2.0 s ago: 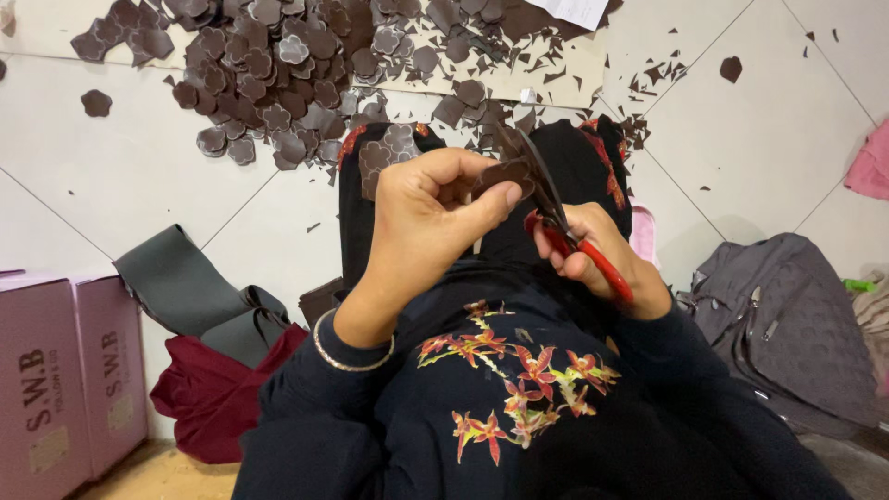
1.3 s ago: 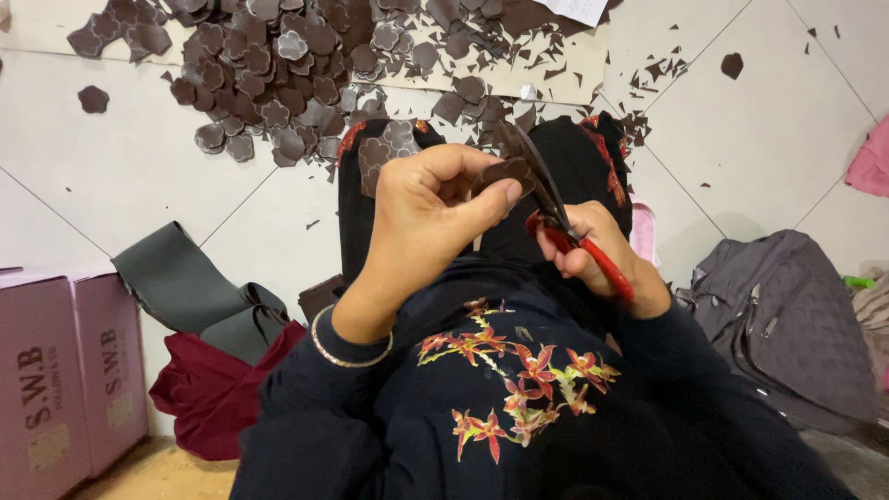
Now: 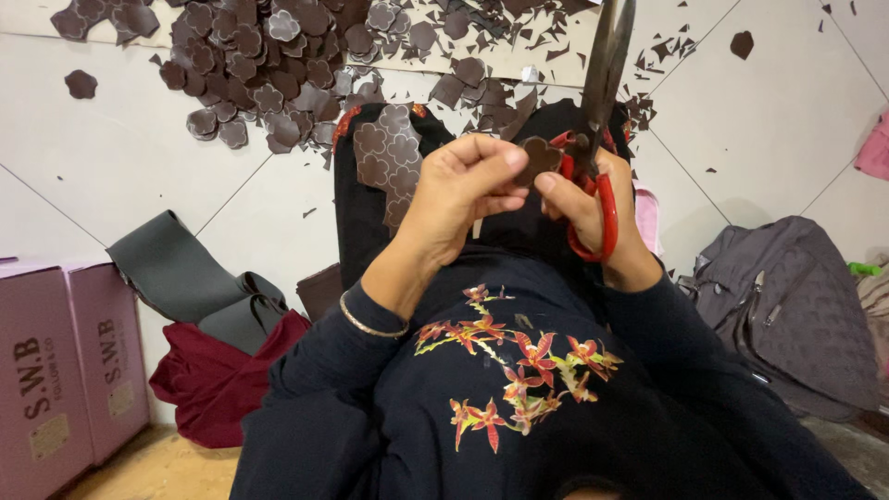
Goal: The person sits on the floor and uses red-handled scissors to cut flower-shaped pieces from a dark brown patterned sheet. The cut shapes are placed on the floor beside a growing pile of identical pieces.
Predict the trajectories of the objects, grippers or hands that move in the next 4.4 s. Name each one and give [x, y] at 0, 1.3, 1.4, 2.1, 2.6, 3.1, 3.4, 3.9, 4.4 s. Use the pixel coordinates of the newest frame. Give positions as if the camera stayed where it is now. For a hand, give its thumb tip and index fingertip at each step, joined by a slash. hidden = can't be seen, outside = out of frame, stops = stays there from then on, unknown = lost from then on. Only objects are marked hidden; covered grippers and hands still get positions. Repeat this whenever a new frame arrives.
red-handled scissors: [588, 139] [601, 141] [602, 140] [558, 155] [656, 139] [716, 149] [655, 154] [544, 214] [636, 175]
brown flower-patterned sheet: [390, 160] [390, 160] [390, 160] [473, 143] [505, 145] [537, 155] [467, 51] [476, 62] [538, 80]
left hand: [513, 155]/[517, 155] [279, 39]/[271, 28] [324, 52]/[278, 30] [484, 153]/[430, 76] [471, 182]/[472, 128] [457, 183]/[462, 199] [440, 131]/[455, 124] [478, 165]/[461, 123] [535, 210]/[527, 150]
right hand: [543, 177]/[544, 167] [569, 170]/[560, 179] [569, 168]/[560, 176] [519, 192]/[533, 177] [586, 157]/[610, 145] [630, 157]/[659, 129] [617, 176]/[586, 163] [536, 261]/[501, 212] [568, 197]/[568, 163]

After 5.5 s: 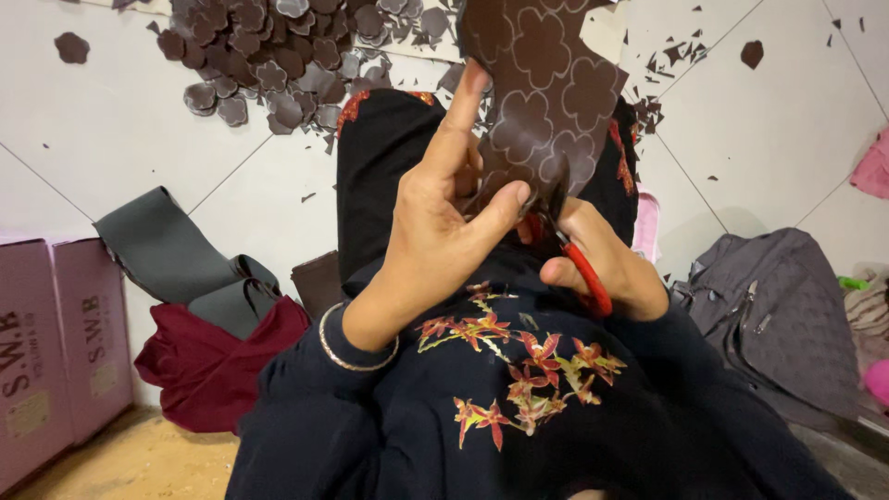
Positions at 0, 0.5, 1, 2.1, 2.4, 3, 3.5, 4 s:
red-handled scissors: [551, 226] [555, 228] [556, 219] [571, 227] [576, 231] [585, 226] [578, 226] [569, 227]
brown flower-patterned sheet: [542, 90] [544, 93] [548, 87] [590, 90] [603, 95] [617, 98] [623, 100] [629, 106]
left hand: [521, 191]/[465, 79] [520, 197]/[463, 78] [520, 202]/[475, 96] [523, 192]/[527, 120] [518, 212]/[535, 118] [522, 215]/[547, 120] [515, 218]/[556, 126] [490, 210]/[549, 118]
right hand: [555, 278]/[520, 229] [574, 283]/[537, 247] [574, 280]/[528, 237] [585, 280]/[546, 240] [584, 288]/[543, 221] [615, 286]/[556, 214] [616, 281]/[544, 214] [597, 271]/[546, 230]

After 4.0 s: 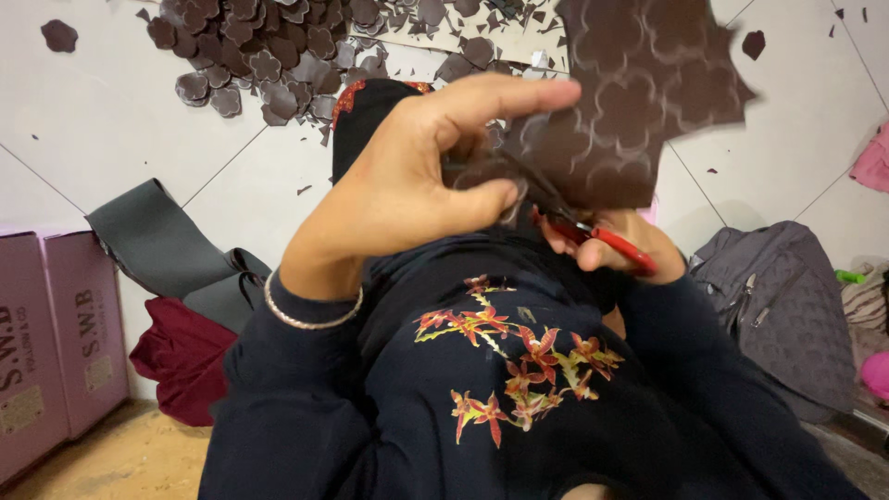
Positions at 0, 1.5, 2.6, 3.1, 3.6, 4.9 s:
red-handled scissors: [569, 218] [549, 202] [549, 204] [556, 202] [558, 199] [554, 204]
brown flower-patterned sheet: [632, 90] [594, 105] [576, 97] [580, 100] [559, 104] [598, 127]
brown flower-shaped cutout: hidden [495, 134] [501, 140] [495, 136] [484, 131] [500, 151]
left hand: [490, 200]/[550, 104] [522, 150]/[481, 2] [523, 158]/[477, 28] [516, 159]/[482, 13] [497, 152]/[479, 7] [520, 177]/[499, 29]
right hand: [598, 262]/[546, 221] [572, 250]/[536, 239] [567, 247]/[538, 246] [580, 239]/[562, 250] [581, 232]/[571, 248] [586, 243]/[549, 249]

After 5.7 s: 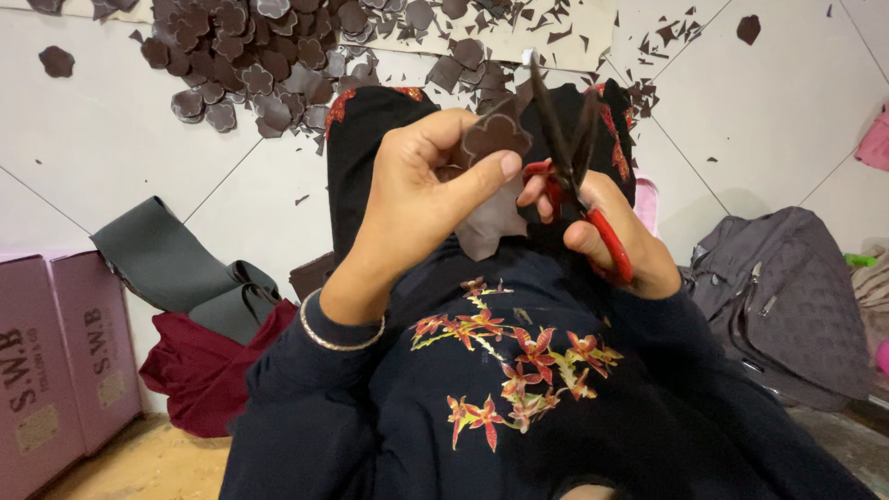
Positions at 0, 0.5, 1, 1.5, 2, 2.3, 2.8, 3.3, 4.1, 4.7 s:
red-handled scissors: [569, 187] [562, 208] [559, 208] [568, 211] [577, 211] [586, 199] [575, 206] [572, 206] [571, 114] [528, 181]
brown flower-shaped cutout: [496, 140] [510, 169] [511, 173] [508, 178] [506, 171] [494, 157] [488, 172] [486, 176] [497, 130] [483, 126]
left hand: [513, 161]/[508, 155] [514, 185]/[510, 179] [521, 178]/[513, 180] [518, 185]/[501, 189] [514, 181]/[495, 180] [502, 167]/[480, 170] [494, 184]/[484, 175] [495, 189]/[487, 175] [497, 139]/[490, 114] [488, 135]/[470, 111]
right hand: [585, 240]/[531, 200] [573, 253]/[529, 226] [585, 262]/[545, 236] [597, 262]/[548, 233] [599, 260]/[573, 236] [613, 248]/[554, 202] [591, 264]/[567, 231] [588, 262]/[578, 238] [532, 148]/[528, 145] [533, 231]/[492, 180]

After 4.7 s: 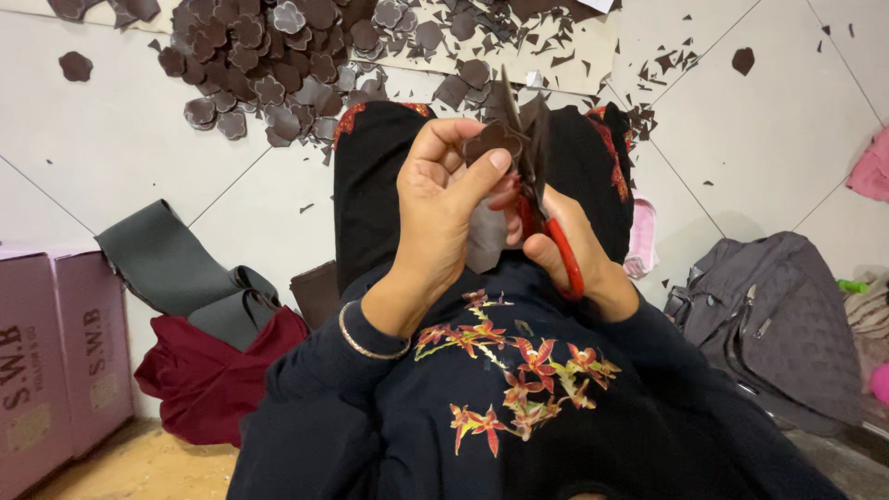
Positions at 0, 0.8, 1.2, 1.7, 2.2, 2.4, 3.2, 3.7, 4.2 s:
red-handled scissors: [533, 199] [537, 203] [542, 202] [549, 209] [543, 208] [541, 205] [536, 200] [547, 176] [542, 166]
brown flower-shaped cutout: [493, 146] [501, 156] [503, 162] [503, 168] [501, 159] [501, 156] [500, 153] [473, 143] [447, 129]
left hand: [498, 154]/[481, 131] [505, 165]/[485, 142] [505, 170]/[485, 146] [508, 172]/[491, 150] [500, 165]/[482, 153] [501, 165]/[480, 153] [498, 166]/[476, 152] [480, 144]/[464, 121] [444, 131]/[428, 116]
right hand: [538, 246]/[498, 197] [561, 248]/[501, 214] [576, 260]/[502, 226] [591, 261]/[517, 227] [563, 266]/[505, 201] [563, 261]/[504, 210] [572, 253]/[504, 219] [573, 214]/[516, 214] [562, 172]/[513, 204]

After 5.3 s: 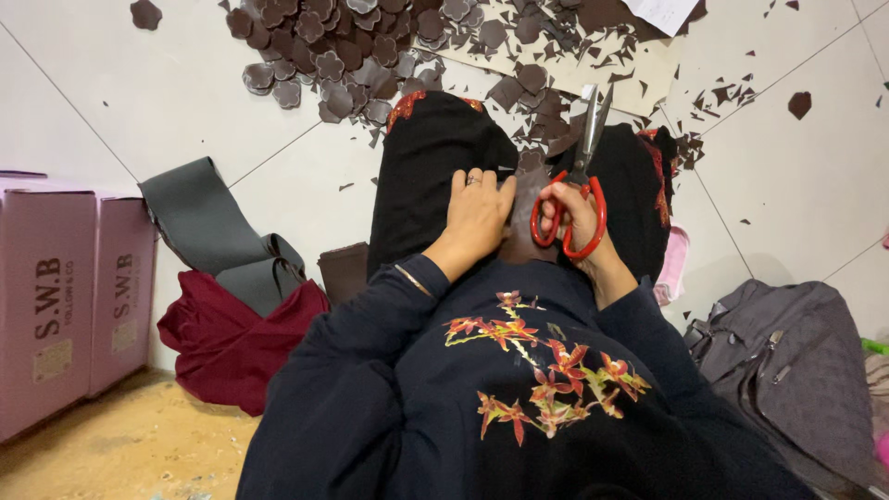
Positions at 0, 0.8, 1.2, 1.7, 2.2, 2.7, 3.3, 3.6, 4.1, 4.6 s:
red-handled scissors: [579, 172] [598, 95] [665, 95] [569, 83] [569, 89] [505, 121] [511, 116] stops
brown flower-patterned sheet: [528, 208] [565, 191] [547, 61] [558, 10] outside outside [549, 28] stops
left hand: [505, 222]/[510, 176] [509, 235]/[533, 199] [491, 116]/[494, 124] [509, 89]/[508, 74] [465, 59]/[472, 52] [454, 56]/[458, 54] [485, 70]/[475, 52] stops
right hand: [559, 184]/[547, 196] [563, 104]/[559, 97] [634, 79]/[627, 74] [532, 99]/[537, 108] [539, 95]/[545, 93] [493, 139]/[497, 137] [502, 131]/[508, 145] [505, 128]/[505, 145] [520, 126]/[507, 146] [518, 125]/[500, 144]

